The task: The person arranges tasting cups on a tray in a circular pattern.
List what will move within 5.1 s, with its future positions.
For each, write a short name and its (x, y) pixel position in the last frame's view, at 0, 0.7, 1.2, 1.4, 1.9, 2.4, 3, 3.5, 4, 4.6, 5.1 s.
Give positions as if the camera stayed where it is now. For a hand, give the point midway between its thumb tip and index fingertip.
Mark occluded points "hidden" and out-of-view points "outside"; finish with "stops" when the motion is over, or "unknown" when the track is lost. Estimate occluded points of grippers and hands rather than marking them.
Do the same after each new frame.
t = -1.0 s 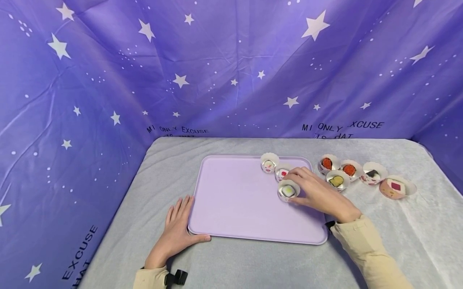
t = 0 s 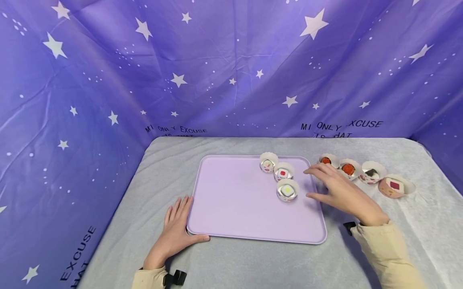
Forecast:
pink cup with red-centered sushi roll: (393, 186) (393, 186) (393, 186) (393, 186) (393, 186) (393, 186) (393, 186) (394, 187) (399, 183) (399, 177) (386, 177)
right hand: (310, 185) (338, 178) (356, 177) (363, 177) (383, 176) (389, 178) (393, 181) (393, 184) (399, 181) (401, 175) (387, 175)

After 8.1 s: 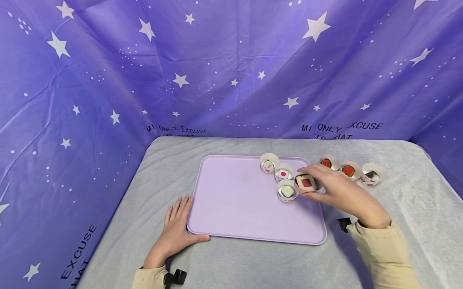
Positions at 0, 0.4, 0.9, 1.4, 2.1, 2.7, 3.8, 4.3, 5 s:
pink cup with red-centered sushi roll: (306, 183) (294, 187) (284, 192) (277, 197) (272, 202) stops
right hand: (305, 185) (293, 189) (283, 195) (276, 200) (271, 205) (273, 208) (288, 197) (309, 188) (332, 185)

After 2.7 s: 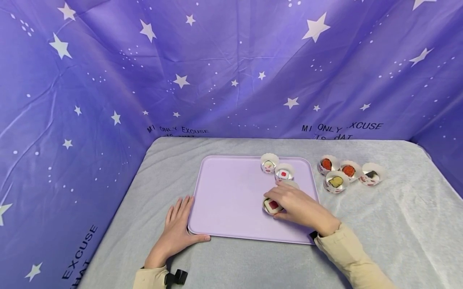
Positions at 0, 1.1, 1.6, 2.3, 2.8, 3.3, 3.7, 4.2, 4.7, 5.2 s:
right hand: (273, 208) (288, 197) (309, 188) (332, 185) (343, 185) (348, 186) (348, 186) (342, 185) (340, 183) (333, 183)

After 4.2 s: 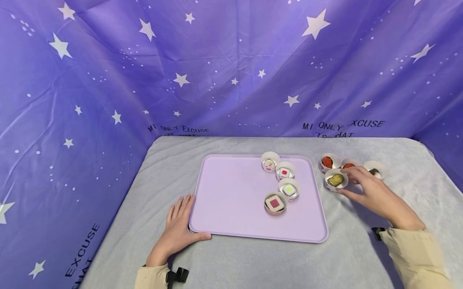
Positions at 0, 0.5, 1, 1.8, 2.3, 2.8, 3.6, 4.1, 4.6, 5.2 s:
paper cup with yellow-topped sushi: (336, 180) (334, 179) (332, 181) (332, 182) (328, 177) (318, 175) (302, 171) (289, 173) (279, 176) (269, 181)
right hand: (343, 183) (341, 181) (334, 182) (334, 182) (328, 176) (320, 174) (303, 171) (291, 173) (280, 175) (268, 181)

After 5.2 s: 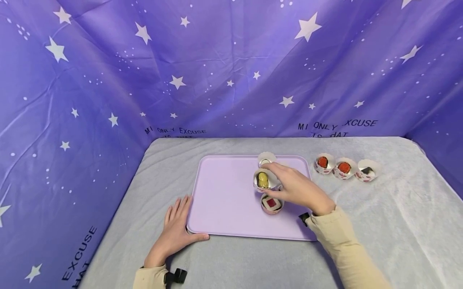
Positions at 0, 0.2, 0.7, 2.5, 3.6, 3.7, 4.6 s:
paper cup with yellow-topped sushi: (265, 181) (259, 183) (253, 189) (251, 201) stops
right hand: (264, 180) (259, 183) (251, 190) (251, 201) (257, 200) (257, 199) (284, 186)

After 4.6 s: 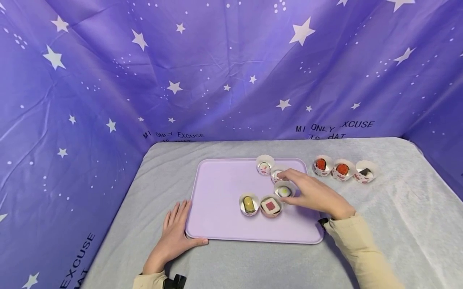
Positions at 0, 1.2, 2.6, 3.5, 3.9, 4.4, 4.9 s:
right hand: (282, 189) (319, 178) (343, 173) (360, 169) (365, 170) stops

